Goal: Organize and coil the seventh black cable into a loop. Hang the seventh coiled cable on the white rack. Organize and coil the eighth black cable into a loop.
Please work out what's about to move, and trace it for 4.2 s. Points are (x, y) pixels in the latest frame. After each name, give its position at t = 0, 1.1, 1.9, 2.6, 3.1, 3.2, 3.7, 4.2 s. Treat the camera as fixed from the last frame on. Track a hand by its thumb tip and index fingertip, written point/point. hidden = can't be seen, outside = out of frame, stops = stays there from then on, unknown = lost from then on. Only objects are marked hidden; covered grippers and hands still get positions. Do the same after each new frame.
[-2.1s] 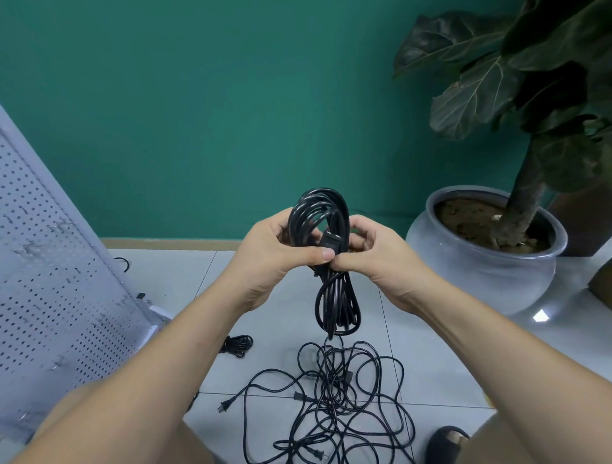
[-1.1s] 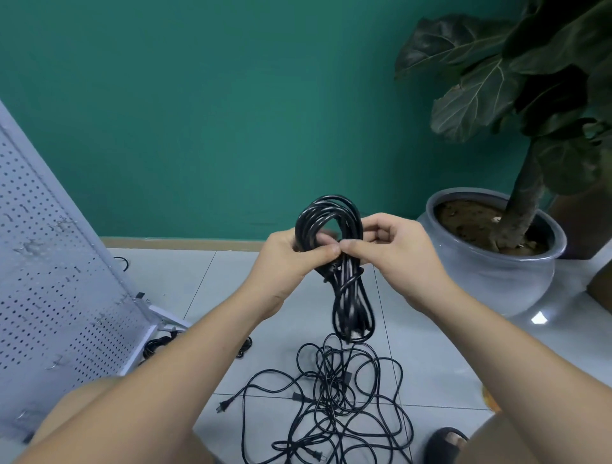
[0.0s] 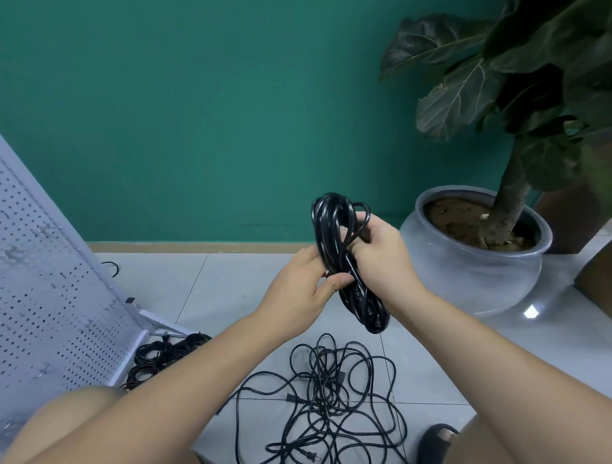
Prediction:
coiled black power cable: (348, 262) (233, 285) (192, 355) (198, 371) (204, 371) stops
long black power cable: (325, 394) (325, 394) (325, 394) (325, 394) (325, 394) (325, 394) (306, 408) (304, 389)
left hand: (347, 268)/(348, 261) (201, 306)/(206, 293) (184, 370)/(176, 373) (189, 373)/(179, 376) (236, 384)/(233, 385) (254, 391)/(253, 390) (275, 400)/(282, 385) (287, 348)/(285, 347)
right hand: (342, 232)/(336, 229) (212, 310)/(205, 283) (181, 385)/(187, 359) (212, 371)/(218, 356) (283, 353)/(280, 352) (292, 363)/(290, 363) (306, 395)/(300, 392) (296, 369)/(305, 364)

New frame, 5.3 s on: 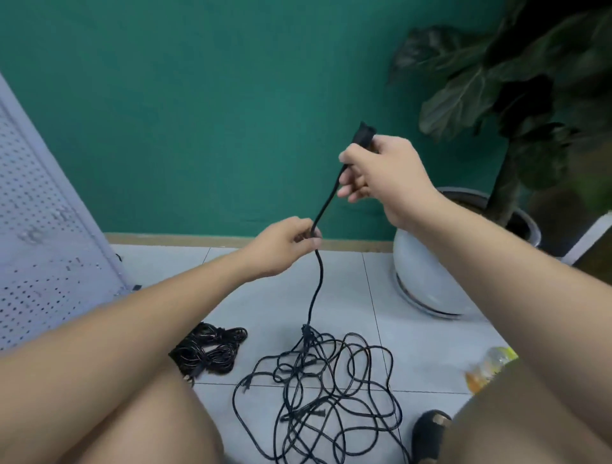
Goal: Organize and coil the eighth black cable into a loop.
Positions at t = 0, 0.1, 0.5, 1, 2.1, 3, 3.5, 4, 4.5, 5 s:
long black power cable: (318, 244) (318, 238) (315, 204) (318, 181) (381, 221) (353, 228) (332, 225) (332, 222) (321, 228) (318, 236)
left hand: (318, 241)/(318, 243) (319, 235)/(319, 242) (314, 195)/(317, 204) (308, 144)/(313, 152) (375, 254)/(382, 265) (320, 189)/(321, 209) (317, 171)/(331, 193) (317, 174)/(335, 176) (330, 171)/(326, 164) (324, 160)/(322, 158)
right hand: (348, 161)/(347, 164) (361, 144)/(360, 148) (412, 144)/(419, 148) (346, 201)/(337, 207) (383, 179)/(380, 202) (351, 221)/(356, 242) (325, 234)/(335, 233) (318, 233)/(342, 217) (300, 240)/(302, 227) (296, 244)/(315, 270)

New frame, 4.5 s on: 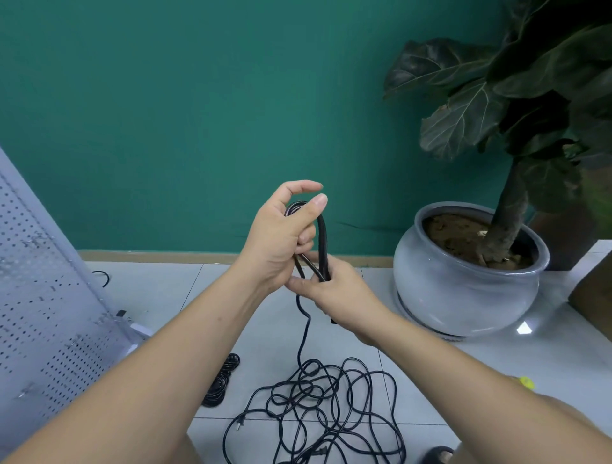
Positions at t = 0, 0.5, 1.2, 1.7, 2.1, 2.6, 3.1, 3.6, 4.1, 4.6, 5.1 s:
long black power cable: (314, 260) (310, 270) (386, 233) (405, 224) (388, 240) (323, 270) (318, 284) (313, 278) (314, 292) (315, 289) (328, 268)
left hand: (322, 201)/(318, 193) (315, 189)/(313, 186) (351, 259)/(371, 285) (379, 338)/(367, 346) (348, 258)/(328, 273) (314, 212)/(301, 221) (327, 209)/(311, 217) (314, 176)/(308, 207) (314, 269)/(302, 264) (350, 232)/(293, 224) (314, 191)/(316, 228)
right hand: (289, 278)/(292, 261) (285, 282)/(306, 313) (358, 218)/(361, 252) (388, 202)/(395, 236) (363, 224)/(378, 256) (333, 248)/(301, 299) (301, 310)/(297, 313) (291, 293)/(312, 308) (307, 305)/(305, 305) (286, 310)/(298, 327) (301, 275)/(321, 300)

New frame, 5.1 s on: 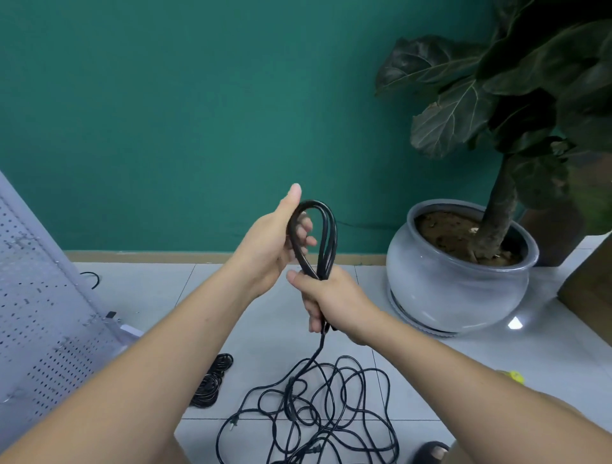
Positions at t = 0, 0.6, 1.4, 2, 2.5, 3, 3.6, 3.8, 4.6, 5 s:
long black power cable: (318, 266) (394, 221) (316, 277) (307, 286) (306, 282) (372, 230) (398, 226) (373, 248) (317, 280) (303, 286)
left hand: (304, 188)/(307, 226) (358, 326)/(360, 342) (313, 235)/(283, 240) (310, 210)/(294, 218) (307, 198)/(294, 210) (344, 286)/(363, 300) (376, 325)/(362, 340) (354, 292)/(339, 298) (309, 215)/(287, 224) (312, 212)/(296, 211)
right hand: (292, 273)/(312, 298) (369, 206)/(377, 244) (317, 252)/(314, 305) (280, 309)/(279, 277) (286, 305)/(303, 319) (346, 239)/(359, 266) (376, 220)/(400, 244) (345, 239)/(375, 268) (306, 271)/(306, 308) (272, 312)/(280, 301)

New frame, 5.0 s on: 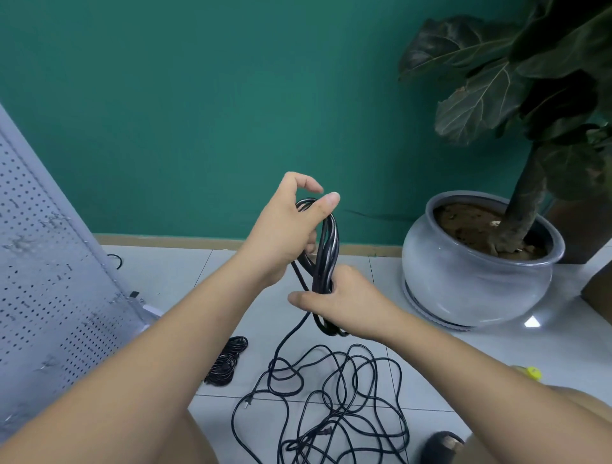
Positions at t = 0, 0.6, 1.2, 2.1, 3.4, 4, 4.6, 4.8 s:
long black power cable: (323, 270) (322, 267) (403, 215) (358, 255) (334, 275) (331, 300) (373, 242) (400, 226)
left hand: (335, 196)/(318, 195) (334, 182)/(310, 185) (365, 305)/(380, 284) (355, 235)/(339, 233) (358, 221)/(351, 207) (374, 222)/(357, 236) (345, 228)/(357, 255) (361, 270)/(382, 283)
right hand: (292, 294)/(299, 284) (299, 287)/(315, 294) (375, 216)/(380, 251) (329, 237)/(334, 270) (294, 296)/(301, 287) (305, 330)/(298, 320) (336, 239)/(356, 267) (361, 214)/(379, 249)

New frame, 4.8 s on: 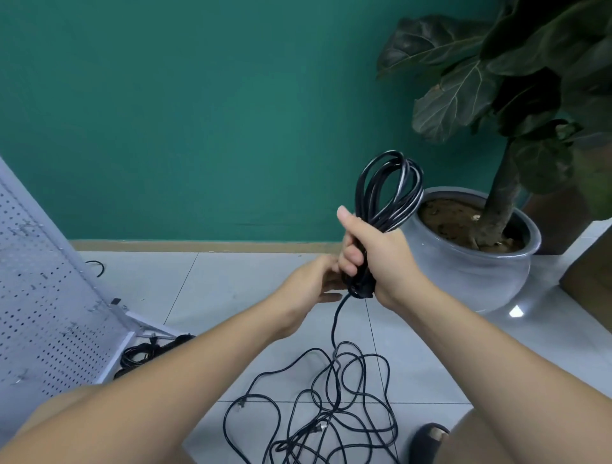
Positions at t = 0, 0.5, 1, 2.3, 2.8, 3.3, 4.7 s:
long black power cable: (376, 224) (413, 203) (348, 245) (326, 264) (316, 271) (309, 280) (400, 203)
left hand: (340, 268)/(360, 280) (371, 322)/(358, 335) (330, 229)/(302, 238) (303, 233)/(318, 189) (302, 229)/(303, 193) (299, 234)/(309, 203) (361, 328)/(359, 345)
right hand: (338, 213)/(356, 247) (379, 189)/(385, 220) (328, 216)/(337, 261) (306, 285)/(295, 289) (279, 298)/(280, 272) (279, 309)/(285, 315) (364, 207)/(375, 227)

